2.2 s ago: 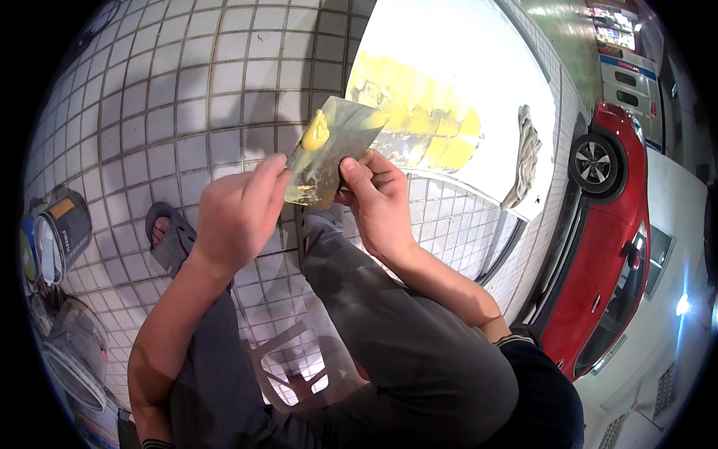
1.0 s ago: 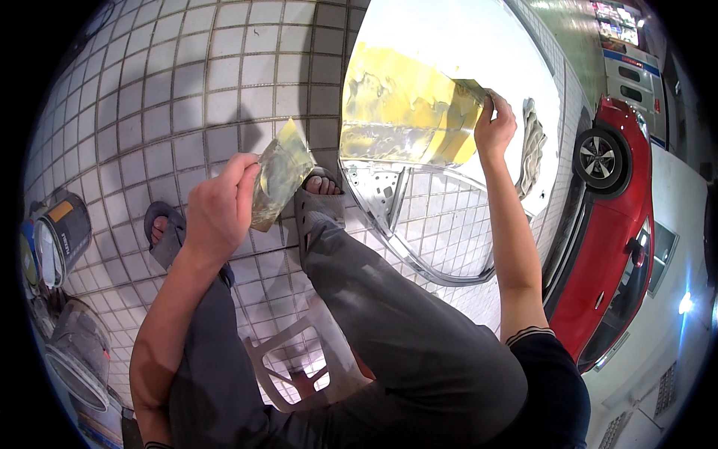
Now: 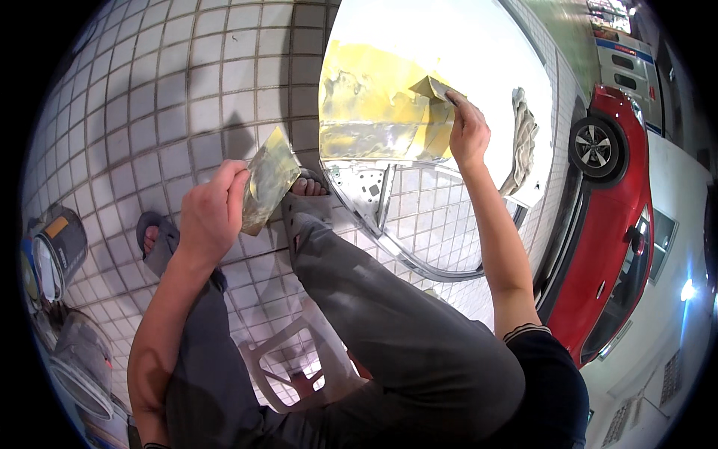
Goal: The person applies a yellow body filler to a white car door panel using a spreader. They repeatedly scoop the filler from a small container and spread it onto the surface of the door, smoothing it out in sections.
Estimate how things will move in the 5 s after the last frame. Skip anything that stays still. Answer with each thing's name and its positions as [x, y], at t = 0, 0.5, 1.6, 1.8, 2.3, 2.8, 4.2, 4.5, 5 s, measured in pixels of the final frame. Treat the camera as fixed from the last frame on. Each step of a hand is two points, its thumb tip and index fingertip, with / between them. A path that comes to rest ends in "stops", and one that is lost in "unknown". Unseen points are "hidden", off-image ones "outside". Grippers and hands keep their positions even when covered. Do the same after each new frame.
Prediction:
wide metal filler spreader: [444, 91] [438, 119] [412, 175] [425, 175] [484, 111] [475, 97] [449, 154] [443, 172] [440, 128]
right hand: [460, 106]/[452, 94] [449, 134]/[442, 121] [419, 189]/[410, 177] [445, 183]/[438, 173] [499, 125]/[498, 117] [491, 110]/[488, 103] [453, 170]/[450, 155] [453, 185]/[447, 173] [435, 148]/[432, 144]

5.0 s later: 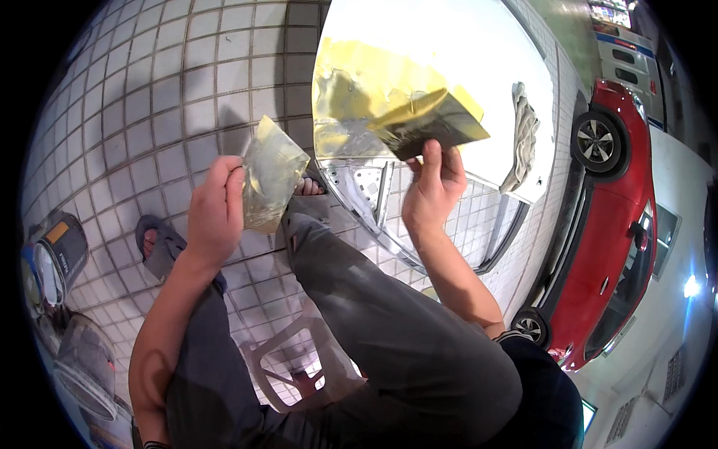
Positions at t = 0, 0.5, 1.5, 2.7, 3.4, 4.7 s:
wide metal filler spreader: [435, 123] [364, 127] [476, 89] [455, 119] [427, 171] [474, 125]
tapered metal putty scraper: [271, 174] [286, 171] [231, 173] [240, 172] [239, 174] [232, 172]
left hand: [238, 172]/[241, 167] [243, 174]/[245, 165] [188, 184]/[194, 176] [198, 182]/[204, 172] [195, 183]/[204, 174] [190, 180]/[198, 171]
right hand: [431, 145]/[428, 140] [355, 155]/[367, 127] [491, 107]/[484, 92] [464, 136]/[458, 118] [429, 186]/[428, 168] [485, 145]/[482, 129]

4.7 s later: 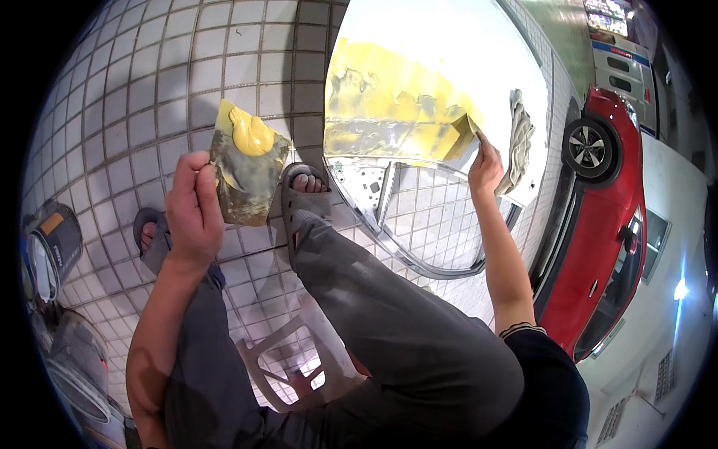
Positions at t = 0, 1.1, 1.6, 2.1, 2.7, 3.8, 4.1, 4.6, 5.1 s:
wide metal filler spreader: [475, 129] [434, 170] [489, 142] [475, 109] [439, 165] [466, 108] [454, 138] [432, 177] [405, 131]
tapered metal putty scraper: [248, 163] [256, 166] [248, 166] [248, 166] [252, 165] [251, 167] [250, 167] [248, 167] [265, 173]
left hand: [205, 168]/[212, 159] [212, 171]/[219, 161] [203, 174]/[211, 166] [205, 171]/[212, 162] [206, 172]/[217, 166] [208, 172]/[217, 165] [207, 172]/[217, 164] [204, 173]/[214, 165] [224, 178]/[230, 168]
right hand: [484, 149]/[481, 134] [433, 188]/[435, 172] [495, 155]/[496, 146] [491, 123]/[487, 113] [444, 180]/[441, 165] [484, 124]/[478, 112] [460, 155]/[457, 140] [447, 188]/[443, 175] [419, 148]/[423, 137]

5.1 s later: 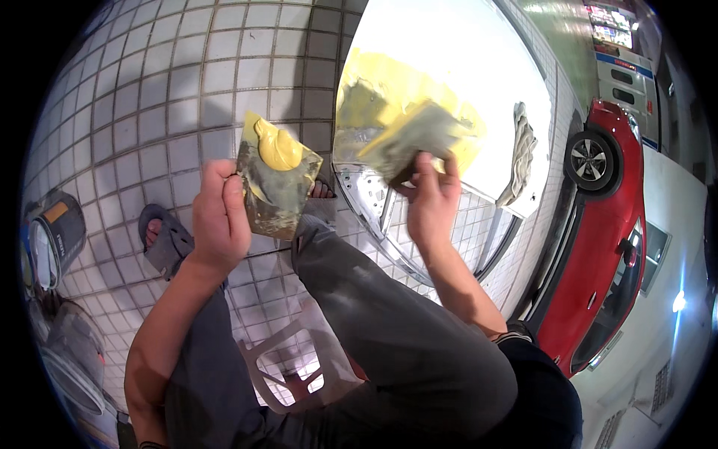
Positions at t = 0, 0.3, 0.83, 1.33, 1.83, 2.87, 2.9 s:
wide metal filler spreader: [413, 140] [381, 132] [384, 165] [467, 106] [445, 179] [465, 162] [463, 166]
tapered metal putty scraper: [277, 176] [302, 182] [245, 159] [248, 164] [257, 166] stops
left hand: [236, 178]/[243, 169] [260, 186]/[263, 177] [202, 169]/[212, 162] [206, 167]/[215, 162] [215, 169]/[225, 163] stops
right hand: [426, 158]/[430, 147] [385, 158]/[399, 132] [389, 186]/[373, 161] [487, 125]/[480, 109] [458, 193]/[454, 178] [468, 181]/[466, 163] [465, 183]/[463, 166]

